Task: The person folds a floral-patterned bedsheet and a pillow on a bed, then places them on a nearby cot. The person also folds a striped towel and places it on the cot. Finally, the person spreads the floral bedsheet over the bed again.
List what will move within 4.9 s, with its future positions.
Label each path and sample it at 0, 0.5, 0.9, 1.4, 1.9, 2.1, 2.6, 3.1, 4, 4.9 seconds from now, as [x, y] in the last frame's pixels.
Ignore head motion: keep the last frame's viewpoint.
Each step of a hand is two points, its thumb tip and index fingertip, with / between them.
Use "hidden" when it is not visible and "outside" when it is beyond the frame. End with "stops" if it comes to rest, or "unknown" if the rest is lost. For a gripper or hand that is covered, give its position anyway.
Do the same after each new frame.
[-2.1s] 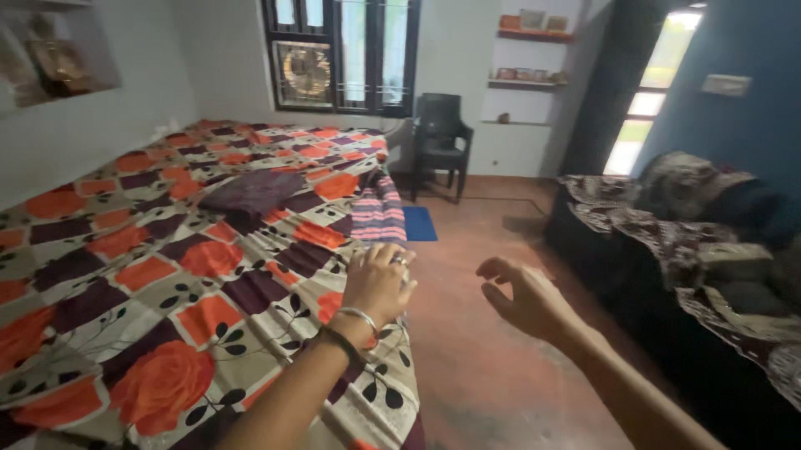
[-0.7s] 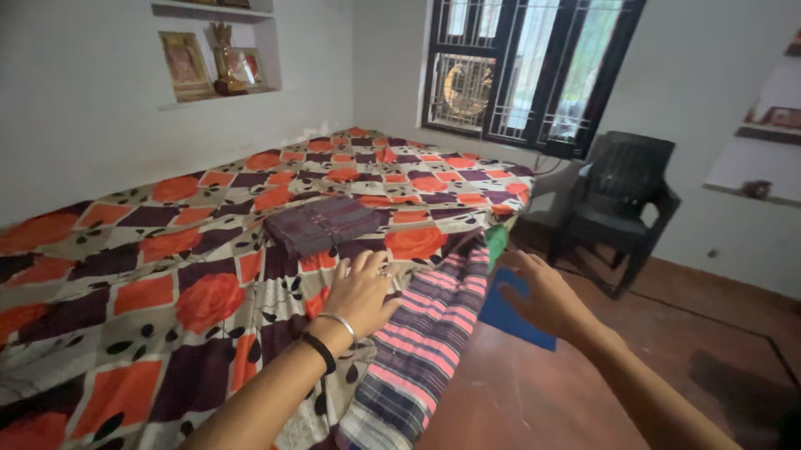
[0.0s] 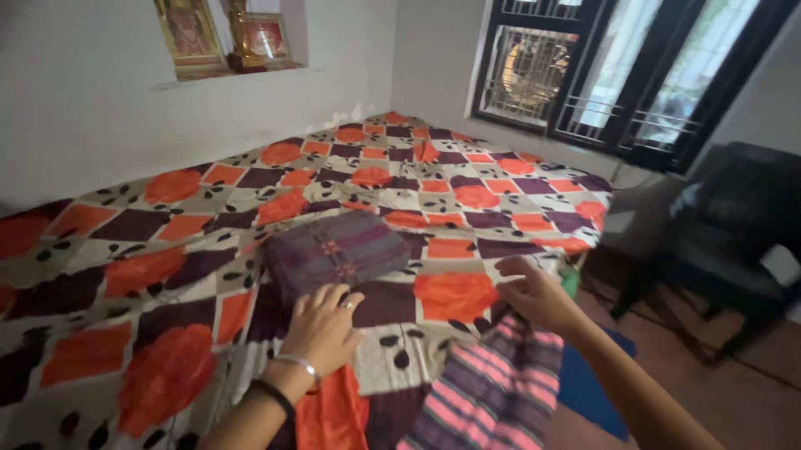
grey and magenta striped towel: [335, 251] [335, 251] [335, 251] [335, 251] [285, 262] [283, 255] [282, 223] [211, 267] hidden hidden
left hand: [362, 335]/[359, 297] [341, 293]/[337, 266] [313, 291]/[311, 270] [292, 294]/[291, 280] [284, 321]/[281, 310] [289, 330]/[282, 315] [294, 268]/[257, 244] [192, 270]/[145, 249] unknown
right hand: [503, 290]/[502, 273] [453, 244]/[453, 235] [415, 257]/[426, 251] [372, 277]/[390, 271] [370, 277]/[378, 284] [357, 272]/[370, 271] [275, 226]/[278, 213] [159, 198]/[177, 190] unknown

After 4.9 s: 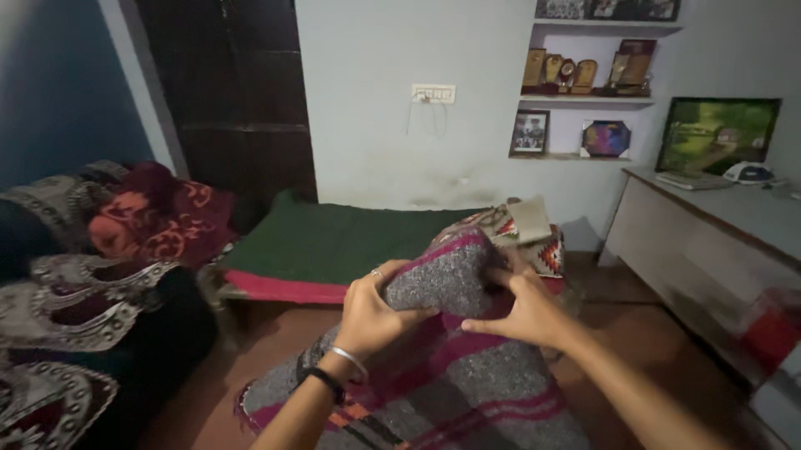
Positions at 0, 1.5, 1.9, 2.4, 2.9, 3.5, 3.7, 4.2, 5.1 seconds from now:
grey and magenta striped towel: [423, 369] [502, 208] [501, 251] [498, 243] [494, 251] [506, 197] [506, 197] hidden hidden
left hand: [434, 312]/[413, 267] [493, 218]/[487, 203] [488, 265]/[479, 256] [482, 266]/[467, 252] [485, 299]/[483, 297] [586, 275]/[593, 261] [634, 290]/[642, 285] [760, 378]/[797, 371] outside
right hand: [468, 331]/[480, 278] [510, 223]/[519, 210] [514, 267]/[523, 260] [502, 252]/[508, 244] [504, 257]/[500, 249] [611, 251]/[616, 231] [663, 275]/[674, 254] outside outside

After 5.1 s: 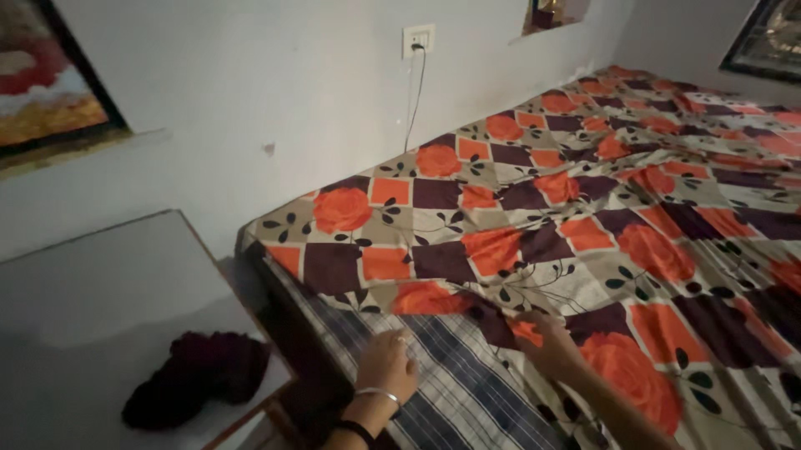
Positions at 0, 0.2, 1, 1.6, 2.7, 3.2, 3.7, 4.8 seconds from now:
orange and purple floral bedsheet: [601, 219] [601, 219] [586, 207] [629, 177] [769, 7] [788, 21] [780, 6] outside
left hand: [412, 357]/[406, 330] [420, 355]/[412, 331] [466, 340]/[455, 337] [480, 205]/[490, 218] outside outside [615, 13]/[600, 14] [732, 7]/outside
right hand: [517, 338]/[518, 316] [522, 342]/[523, 324] [502, 316]/[501, 299] [545, 223]/[540, 223] [753, 60]/[745, 62] [701, 14]/[685, 7] outside outside

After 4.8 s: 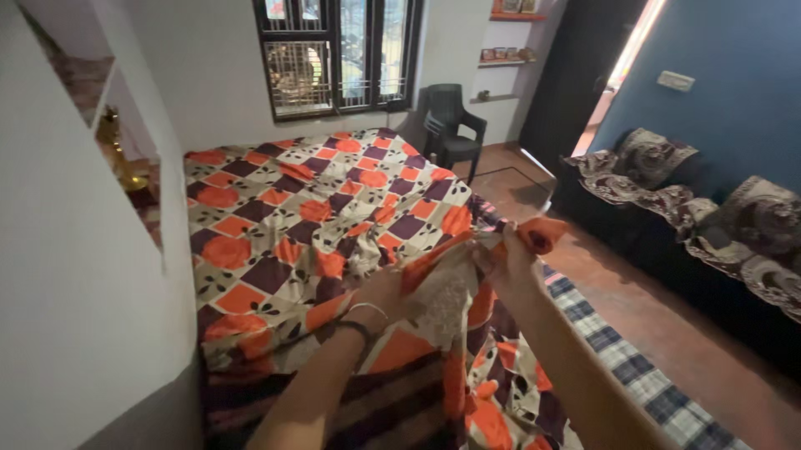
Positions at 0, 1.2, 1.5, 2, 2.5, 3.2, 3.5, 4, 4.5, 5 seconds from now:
orange and purple floral bedsheet: [369, 256] [394, 223] [377, 234] [377, 227] [396, 222] [478, 151] [452, 181] [407, 161] [376, 158] [406, 166]
left hand: [424, 310]/[403, 269] [466, 247]/[475, 244] [501, 266]/[509, 249] [420, 253]/[418, 248] [374, 212]/[369, 225] [464, 80]/[463, 80] [471, 131]/[474, 129] [486, 169]/[492, 168] [462, 160]/[465, 135] [399, 156]/[399, 160]
right hand: [511, 229]/[501, 230] [528, 327]/[523, 292] [491, 276]/[487, 261] [560, 227]/[563, 218] [609, 254]/[612, 249] [621, 143]/[640, 131] [595, 199]/[609, 194] [475, 191]/[502, 163] [482, 169]/[484, 155] [547, 92]/[549, 92]

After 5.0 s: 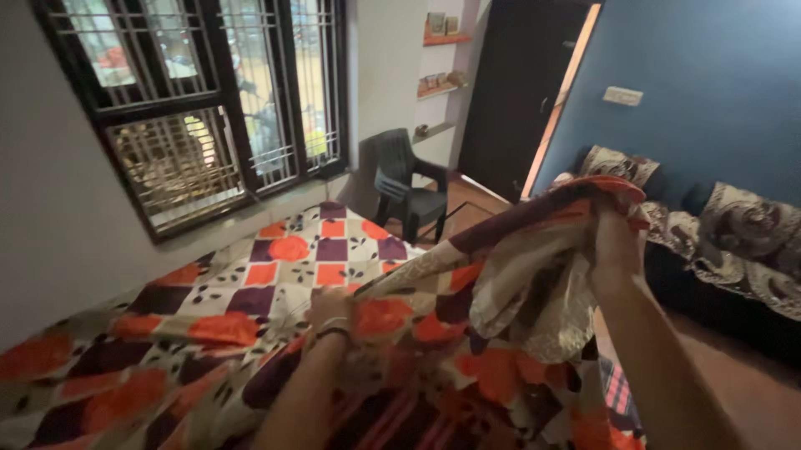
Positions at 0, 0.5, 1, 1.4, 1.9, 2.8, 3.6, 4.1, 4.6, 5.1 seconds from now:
orange and purple floral bedsheet: [369, 331] [414, 289] [475, 244] [496, 206] [401, 235] [399, 234] [470, 259] [512, 232] [563, 198] [623, 133]
left hand: [346, 295]/[346, 296] [360, 239]/[369, 236] [408, 161]/[406, 162] [483, 138]/[488, 134] [469, 235]/[471, 234] [460, 228]/[463, 207] [491, 281]/[484, 278] [444, 200]/[439, 198] [583, 119]/[589, 116] [671, 27]/[682, 39]
right hand: [599, 198]/[596, 193] [601, 231]/[603, 225] [618, 225]/[633, 207] [658, 204]/[688, 174] [533, 280]/[523, 245] [529, 230]/[525, 226] [654, 204]/[645, 200] [663, 209]/[658, 201] [639, 183]/[635, 167] [680, 73]/[686, 46]

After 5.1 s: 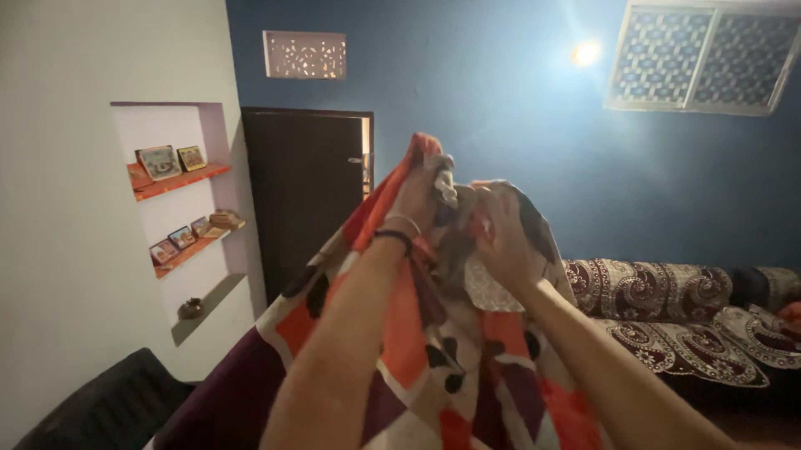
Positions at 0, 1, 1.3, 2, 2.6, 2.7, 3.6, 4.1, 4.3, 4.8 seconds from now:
orange and purple floral bedsheet: [438, 331] [417, 369] [440, 365] [486, 309] [543, 248] [580, 253] [602, 411] [548, 401] [531, 391] [494, 422]
left hand: [432, 156]/[451, 169] [385, 357]/[378, 349] [397, 319]/[391, 308] [435, 174]/[429, 163] [534, 82]/[531, 65] [580, 71]/[579, 53] [501, 311]/[503, 304] [430, 335]/[439, 329] [413, 316]/[421, 308] [399, 366]/[404, 355]
right hand: [480, 230]/[474, 192] [446, 254]/[448, 263] [484, 273]/[489, 273] [549, 233]/[555, 207] [633, 132]/[660, 106] [664, 151]/[694, 134] [728, 391]/[712, 377] [662, 334]/[660, 323] [651, 333]/[653, 323] [602, 360]/[594, 351]

